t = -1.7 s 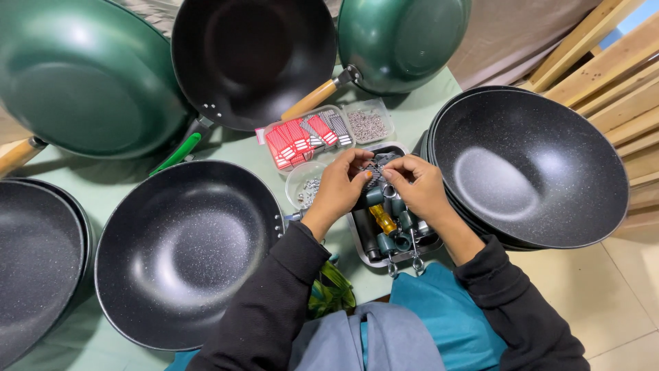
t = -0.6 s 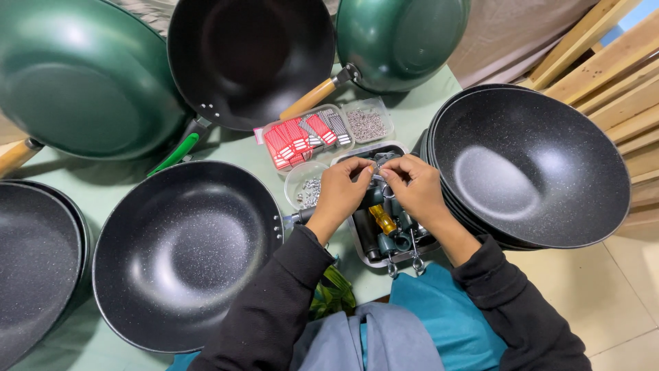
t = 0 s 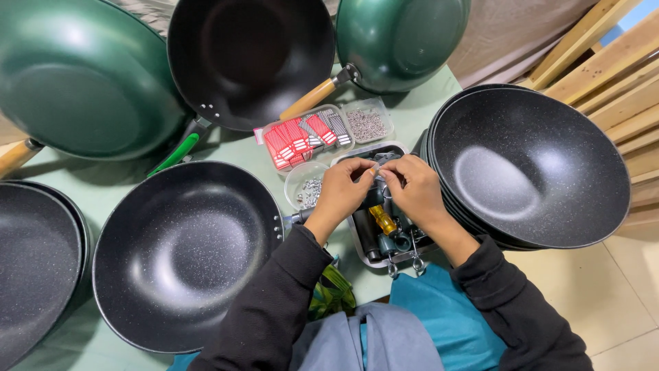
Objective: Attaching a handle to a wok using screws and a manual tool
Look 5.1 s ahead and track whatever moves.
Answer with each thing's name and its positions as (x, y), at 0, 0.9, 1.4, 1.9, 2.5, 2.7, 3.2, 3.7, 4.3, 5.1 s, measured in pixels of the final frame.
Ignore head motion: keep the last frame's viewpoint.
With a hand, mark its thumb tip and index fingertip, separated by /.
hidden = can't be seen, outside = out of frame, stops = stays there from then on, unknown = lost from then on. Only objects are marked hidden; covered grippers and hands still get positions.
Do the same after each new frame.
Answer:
small black-and-white striped sleeve: (377, 175) (375, 176) (377, 178) (381, 186) (383, 197) (386, 193) (385, 187) (380, 181) (384, 179) (386, 178)
left hand: (373, 169)/(378, 162) (374, 168)/(381, 163) (378, 173)/(382, 167) (382, 182)/(386, 170) (383, 183)/(383, 169) (382, 178)/(384, 167) (377, 182)/(382, 179) (392, 185)/(393, 170) (387, 177)/(388, 173) (385, 175)/(387, 172)
right hand: (381, 168)/(383, 169) (380, 169)/(383, 169) (383, 171)/(383, 172) (392, 172)/(389, 169) (388, 187)/(386, 182) (391, 184)/(390, 181) (391, 179)/(389, 175) (394, 175)/(393, 171) stops

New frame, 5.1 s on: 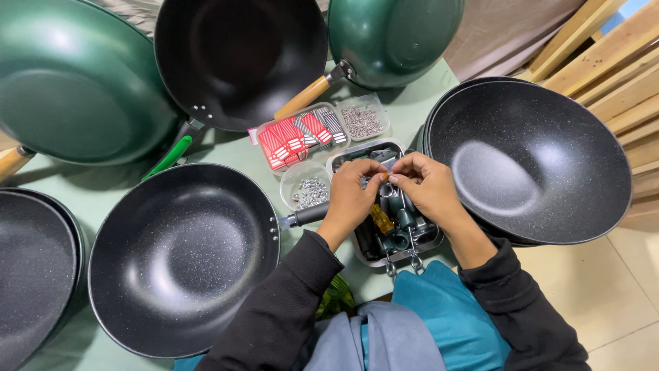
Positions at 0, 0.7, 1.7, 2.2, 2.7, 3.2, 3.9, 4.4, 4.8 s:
right hand: (391, 178)/(391, 166) (388, 183)/(387, 173) (388, 179)/(387, 174) (389, 178)/(388, 177) stops

